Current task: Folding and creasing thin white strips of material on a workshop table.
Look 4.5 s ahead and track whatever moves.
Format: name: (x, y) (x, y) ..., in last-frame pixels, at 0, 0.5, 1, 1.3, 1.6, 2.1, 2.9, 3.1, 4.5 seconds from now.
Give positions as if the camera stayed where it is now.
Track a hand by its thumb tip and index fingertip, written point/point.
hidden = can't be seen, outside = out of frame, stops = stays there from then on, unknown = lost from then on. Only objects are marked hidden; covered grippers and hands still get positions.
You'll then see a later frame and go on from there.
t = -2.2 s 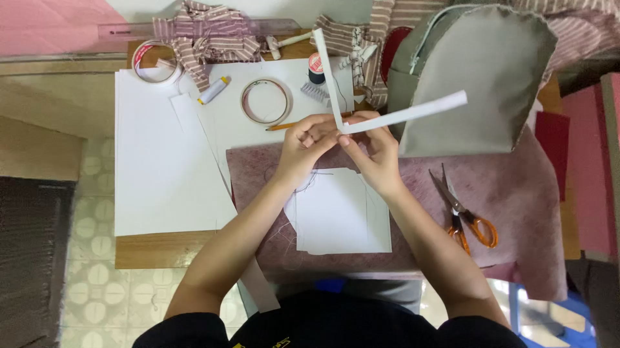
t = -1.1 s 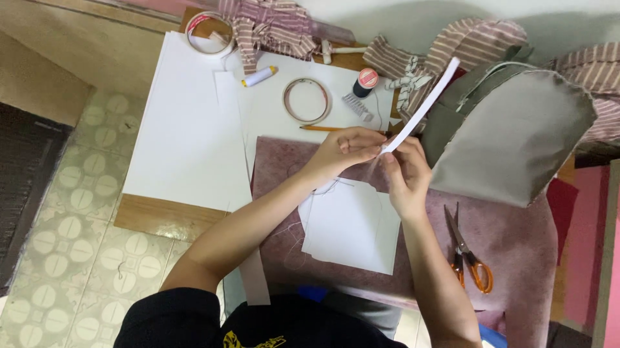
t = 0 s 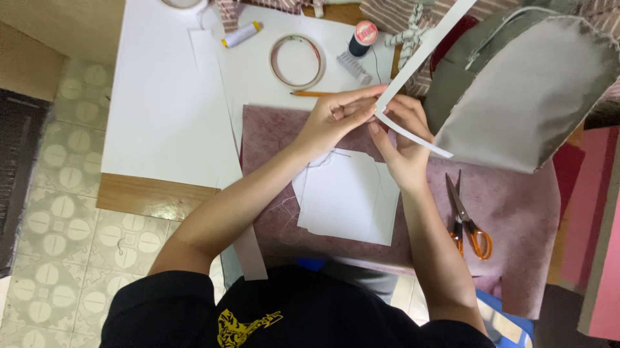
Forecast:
interfolded thin white paper strips: (379, 109) (383, 111) (384, 112) (385, 112) (388, 112) (385, 109) (385, 126) (384, 123) (376, 116)
left hand: (377, 110)/(385, 86) (380, 114)/(385, 96) (376, 115)/(383, 106) (379, 116)/(384, 106) (379, 117)/(386, 105) (376, 110)/(384, 103) (383, 122)/(390, 115) (380, 126)/(383, 116) (371, 113)/(379, 102)
right hand: (372, 122)/(381, 101) (383, 116)/(400, 102) (384, 117)/(390, 107) (386, 117)/(385, 114) (388, 117)/(386, 118) (382, 118)/(388, 110) (384, 129)/(382, 121) (382, 128)/(382, 118) (379, 127)/(379, 119)

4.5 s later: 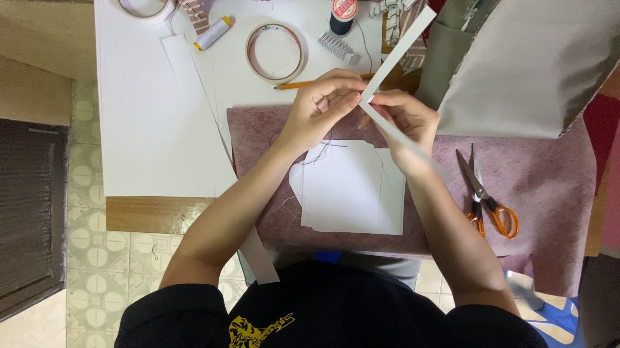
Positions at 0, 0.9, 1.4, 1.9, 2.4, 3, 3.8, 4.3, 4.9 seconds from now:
interfolded thin white paper strips: (365, 100) (371, 103) (374, 118) (366, 108) (357, 91) (376, 102) (404, 112) (397, 108) (362, 183)
left hand: (358, 98)/(366, 84) (360, 101)/(372, 91) (375, 130)/(374, 103) (367, 112)/(362, 100) (311, 101)/(314, 108) (381, 113)/(377, 92) (392, 105)/(391, 86) (384, 112)/(386, 95) (356, 191)/(370, 179)
right hand: (370, 111)/(369, 102) (371, 108)/(370, 103) (375, 122)/(364, 106) (371, 116)/(363, 108) (415, 114)/(397, 119) (383, 109)/(371, 98) (402, 103)/(409, 87) (397, 118)/(388, 109) (360, 176)/(352, 180)

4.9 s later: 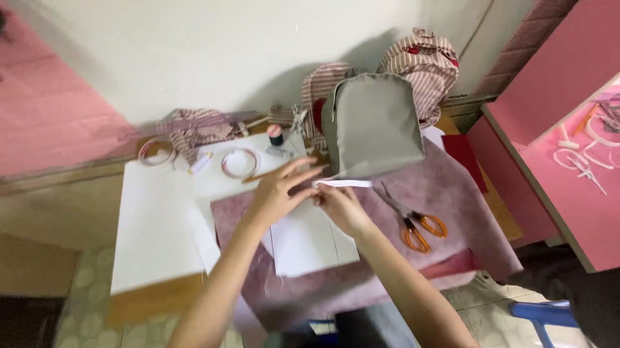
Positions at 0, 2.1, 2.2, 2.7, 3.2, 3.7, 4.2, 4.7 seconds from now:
interfolded thin white paper strips: (321, 184) (369, 171) (362, 165) (361, 160) (359, 168) (368, 176) (390, 189) (395, 198)
left hand: (315, 187)/(320, 171) (255, 299)/(229, 300) (295, 263)/(280, 250) (333, 211)/(315, 190) (333, 216)/(315, 192) (335, 224)/(319, 197) (334, 232)/(318, 207) (343, 238)/(327, 209)
right hand: (322, 184)/(317, 189) (364, 172)/(366, 170) (362, 170)/(365, 165) (358, 164)/(362, 157) (357, 169)/(360, 161) (364, 180)/(365, 171) (386, 190)/(389, 186) (389, 198)/(392, 194)

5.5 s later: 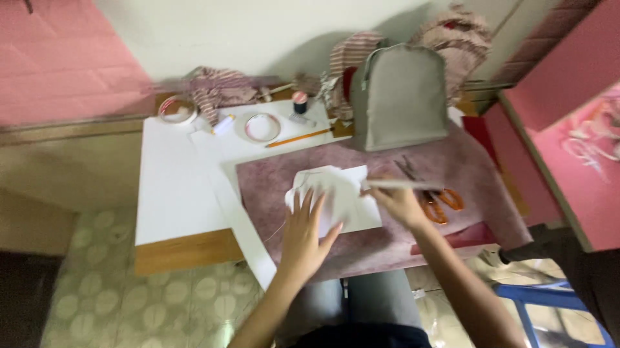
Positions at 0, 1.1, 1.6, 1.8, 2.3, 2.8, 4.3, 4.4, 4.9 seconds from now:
interfolded thin white paper strips: (367, 184) (318, 139) (316, 138) (318, 136) (314, 133) (322, 139) (321, 137) (322, 138) (323, 144)
left hand: (342, 223)/(326, 191) (319, 144)/(318, 133) (315, 138)/(314, 132) (319, 139)/(316, 129) (316, 136)/(314, 129) (314, 135)/(318, 135) (318, 142)/(316, 135) (319, 141)/(318, 134) (329, 150)/(324, 138)
right hand: (362, 187)/(362, 179) (316, 144)/(315, 135) (321, 138)/(315, 138) (323, 135)/(320, 142) (322, 139)/(318, 139) (324, 136)/(322, 138) (322, 138)/(322, 134) (324, 138)/(323, 134) (325, 141)/(322, 143)

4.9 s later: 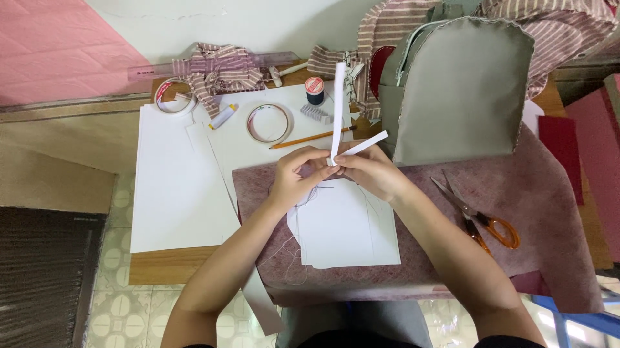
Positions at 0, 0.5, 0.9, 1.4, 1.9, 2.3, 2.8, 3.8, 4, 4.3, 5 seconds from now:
left hand: (339, 167)/(334, 152) (335, 169)/(333, 158) (333, 166)/(331, 157) (331, 164)/(327, 154) (333, 171)/(330, 159) (333, 171)/(332, 159) (334, 166)/(333, 144) (327, 160)/(331, 142) stops
right hand: (334, 158)/(330, 161) (336, 159)/(329, 160) (336, 162)/(328, 160) (337, 162)/(328, 164) (346, 149)/(326, 165) (334, 167)/(328, 165) (333, 158)/(331, 149) (336, 153)/(334, 148) (336, 154)/(334, 150) (334, 155)/(332, 150) (330, 157)/(327, 146)

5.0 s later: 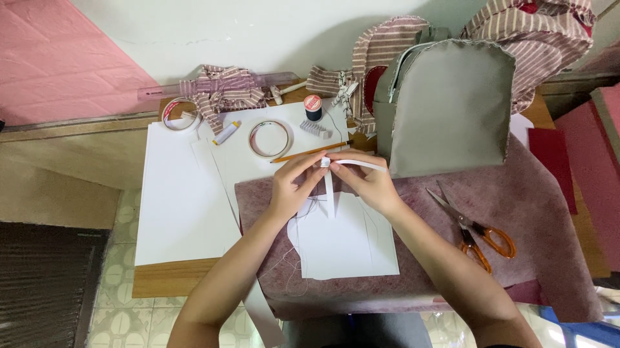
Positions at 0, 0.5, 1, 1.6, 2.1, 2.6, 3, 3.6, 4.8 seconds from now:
right hand: (329, 168)/(325, 158) (331, 163)/(329, 156) (331, 162)/(329, 157) (331, 161)/(330, 151) (328, 170)/(328, 160) (327, 168)/(328, 160) (329, 169)/(332, 144) (329, 172)/(328, 159) (333, 160)/(336, 170)

